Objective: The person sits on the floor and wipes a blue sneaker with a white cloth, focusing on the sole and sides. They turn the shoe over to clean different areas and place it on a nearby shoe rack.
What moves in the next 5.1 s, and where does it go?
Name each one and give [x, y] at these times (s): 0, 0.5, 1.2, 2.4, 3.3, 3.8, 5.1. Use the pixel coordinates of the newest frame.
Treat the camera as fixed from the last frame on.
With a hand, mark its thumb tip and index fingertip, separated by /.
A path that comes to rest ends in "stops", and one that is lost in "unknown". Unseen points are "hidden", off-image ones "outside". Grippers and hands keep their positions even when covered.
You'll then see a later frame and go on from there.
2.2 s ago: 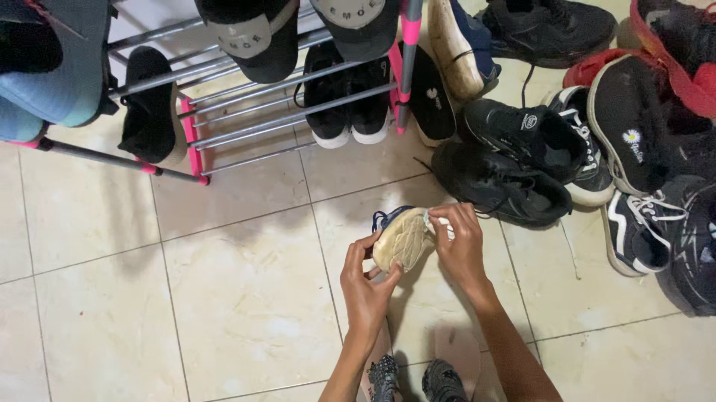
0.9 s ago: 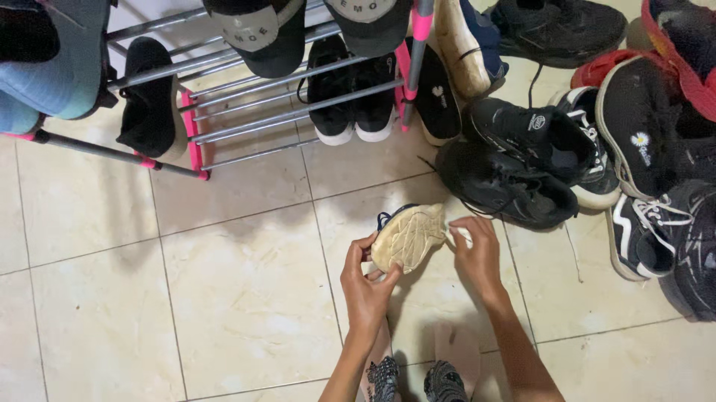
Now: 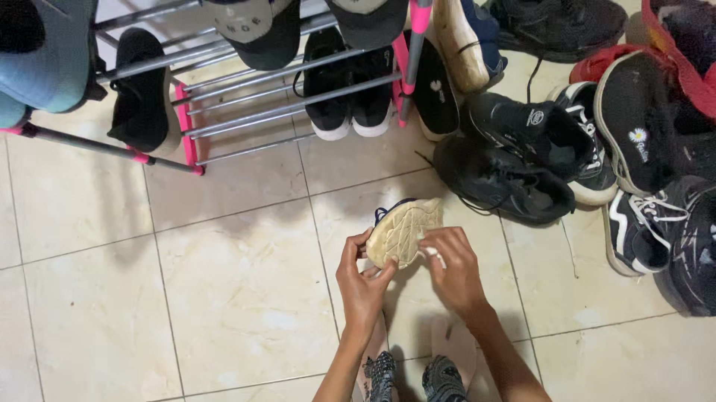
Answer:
navy blue sneaker with cream sole: [402, 231] [399, 234] [393, 217] [396, 221] [419, 205] [425, 206] [449, 231]
white cloth: [433, 255] [437, 230] [425, 238] [431, 214] [471, 227] [466, 230] [469, 218]
left hand: [394, 257]/[375, 233] [395, 257]/[375, 232] [399, 259]/[381, 241] [385, 214]/[359, 195] [414, 202]/[394, 178] [425, 205]/[418, 175] [447, 212]/[429, 203]
right hand: [430, 247]/[424, 241] [427, 223]/[426, 212] [415, 229]/[413, 220] [422, 203]/[429, 190] [453, 218]/[465, 202] [452, 226]/[456, 216] [457, 216]/[470, 204]

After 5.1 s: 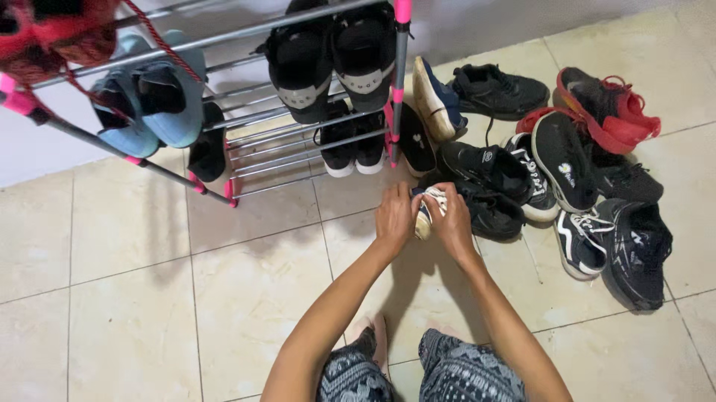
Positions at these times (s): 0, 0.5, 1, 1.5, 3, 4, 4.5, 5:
navy blue sneaker with cream sole: [422, 212] [421, 204] [417, 204] [422, 203] [439, 195] [421, 197] [434, 191] [432, 188]
white cloth: [435, 199] [443, 190] [425, 206] [431, 189] [453, 186] [432, 194] [458, 187] [457, 184]
left hand: [420, 197]/[407, 192] [417, 226]/[418, 182] [421, 217]/[405, 187] [421, 220]/[413, 185] [438, 204]/[432, 183] [426, 207]/[417, 182] [435, 204]/[419, 177] [437, 202]/[422, 170]
right hand: [426, 197]/[435, 189] [434, 187]/[442, 179] [425, 205]/[422, 196] [427, 191]/[426, 180] [451, 185]/[447, 174] [437, 205]/[429, 191] [454, 186]/[451, 175] [452, 183]/[450, 171]

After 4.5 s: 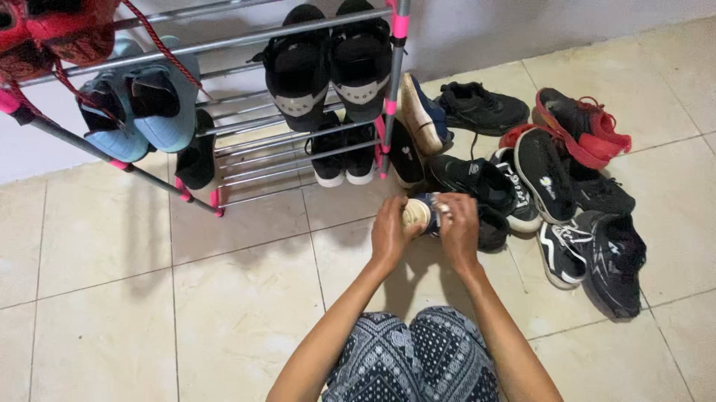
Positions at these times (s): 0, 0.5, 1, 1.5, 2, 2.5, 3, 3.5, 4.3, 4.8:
navy blue sneaker with cream sole: [420, 213] [417, 211] [411, 214] [414, 222] [405, 222] [400, 224] [388, 225] [391, 228] [384, 251] [385, 260]
white cloth: [442, 209] [441, 206] [425, 217] [429, 209] [428, 224] [422, 225] [406, 226] [406, 224] [396, 245] [408, 246]
left hand: [421, 227]/[405, 201] [423, 224]/[408, 194] [413, 218]/[407, 186] [406, 226]/[407, 198] [412, 224]/[407, 204] [403, 242]/[394, 199] [398, 249]/[381, 201] [387, 252]/[386, 206] [382, 266]/[368, 243] [377, 288]/[365, 259]
right hand: [439, 208]/[435, 198] [437, 205]/[434, 194] [425, 220]/[420, 211] [430, 214]/[423, 203] [421, 221]/[424, 213] [419, 220]/[417, 215] [403, 230]/[402, 222] [404, 227]/[400, 217] [401, 250]/[393, 237] [401, 248]/[395, 240]

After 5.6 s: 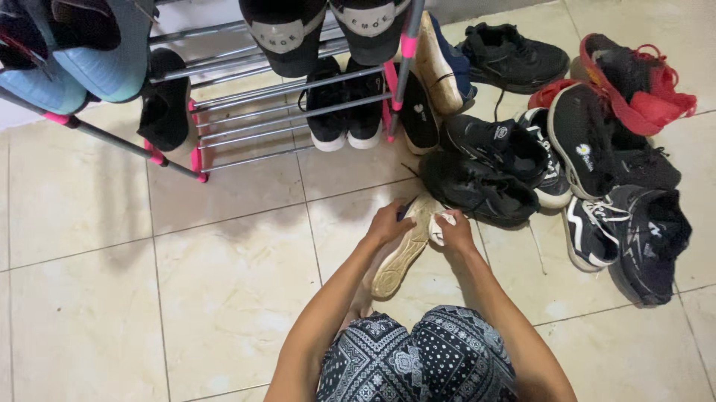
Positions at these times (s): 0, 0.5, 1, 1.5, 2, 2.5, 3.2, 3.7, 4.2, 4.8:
navy blue sneaker with cream sole: [403, 247] [421, 210] [414, 208] [414, 206] [415, 204] [419, 205] [421, 203] [420, 202] [419, 204] [418, 213]
white cloth: [441, 226] [448, 208] [429, 232] [424, 232] [424, 232] [434, 233] [432, 223] [432, 220] [428, 227] [441, 226]
left hand: [417, 222]/[407, 199] [420, 224]/[409, 198] [400, 215]/[390, 197] [402, 216]/[393, 202] [404, 216]/[395, 204] [407, 218]/[399, 205] [409, 214]/[402, 202] [409, 212]/[402, 202] [410, 216]/[398, 192] [408, 218]/[395, 196]
right hand: [434, 212]/[442, 211] [438, 204]/[445, 195] [422, 232]/[424, 215] [420, 236]/[416, 218] [421, 234]/[415, 217] [423, 224]/[424, 214] [425, 223]/[424, 210] [420, 215]/[424, 207] [421, 221]/[426, 211] [432, 224]/[433, 216]

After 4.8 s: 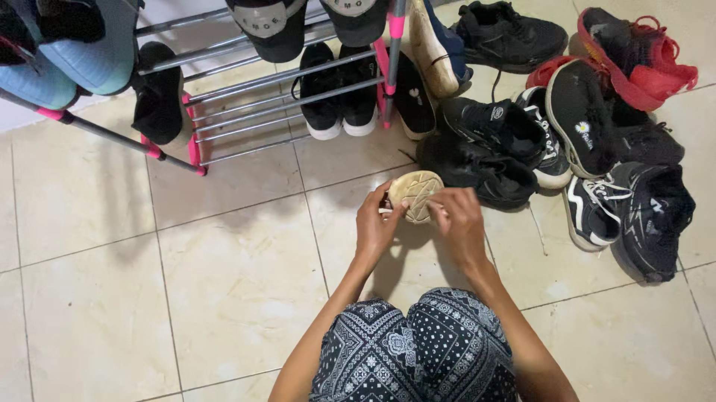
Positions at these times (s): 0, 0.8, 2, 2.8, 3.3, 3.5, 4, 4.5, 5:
navy blue sneaker with cream sole: [415, 195] [412, 198] [410, 209] [412, 195] [410, 194] [414, 193] [421, 201] [388, 200] [394, 205]
white cloth: [439, 208] [433, 208] [437, 202] [438, 215] [426, 219] [440, 214] [452, 215] [430, 228] [437, 207]
left hand: [406, 201]/[392, 180] [404, 204]/[392, 185] [409, 211]/[397, 191] [397, 215]/[393, 193] [390, 219]/[392, 197] [391, 224]/[396, 198] [388, 230]/[402, 210] [349, 206]/[353, 192] [381, 200]/[367, 173]
right hand: [430, 206]/[431, 197] [422, 199]/[425, 196] [427, 196]/[430, 192] [439, 209]/[441, 207] [425, 201]/[424, 196] [439, 196]/[437, 191] [450, 197]/[452, 179] [422, 216]/[425, 195] [434, 192]/[436, 182]

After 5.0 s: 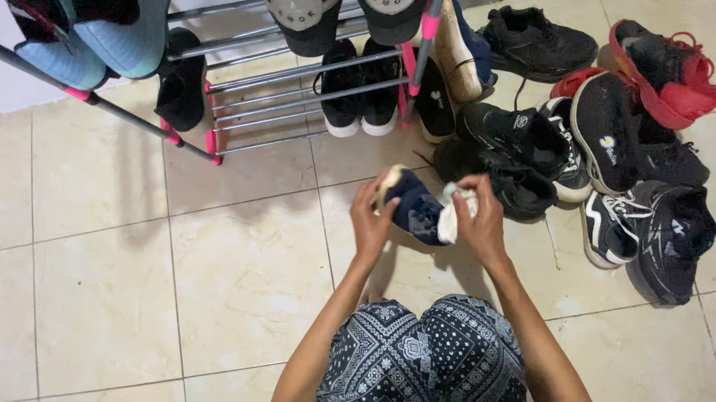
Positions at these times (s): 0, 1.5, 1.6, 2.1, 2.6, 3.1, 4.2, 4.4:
navy blue sneaker with cream sole: [412, 208] [438, 227] [437, 228] [435, 230] [431, 228] [424, 227] [359, 67] [323, 49]
white cloth: [455, 213] [468, 206] [463, 206] [457, 213] [455, 221] [453, 225] [447, 134] [434, 114]
left hand: [400, 202]/[388, 173] [427, 215]/[428, 192] [430, 215]/[431, 189] [421, 217]/[425, 194] [418, 212]/[421, 189] [404, 214]/[408, 184] [363, 185]/[302, 108] [338, 169]/[269, 80]
right hand: [454, 199]/[456, 188] [463, 212]/[467, 200] [460, 213]/[463, 198] [455, 212]/[459, 199] [452, 219]/[455, 205] [450, 229]/[452, 215] [407, 157]/[418, 130] [394, 115]/[399, 99]

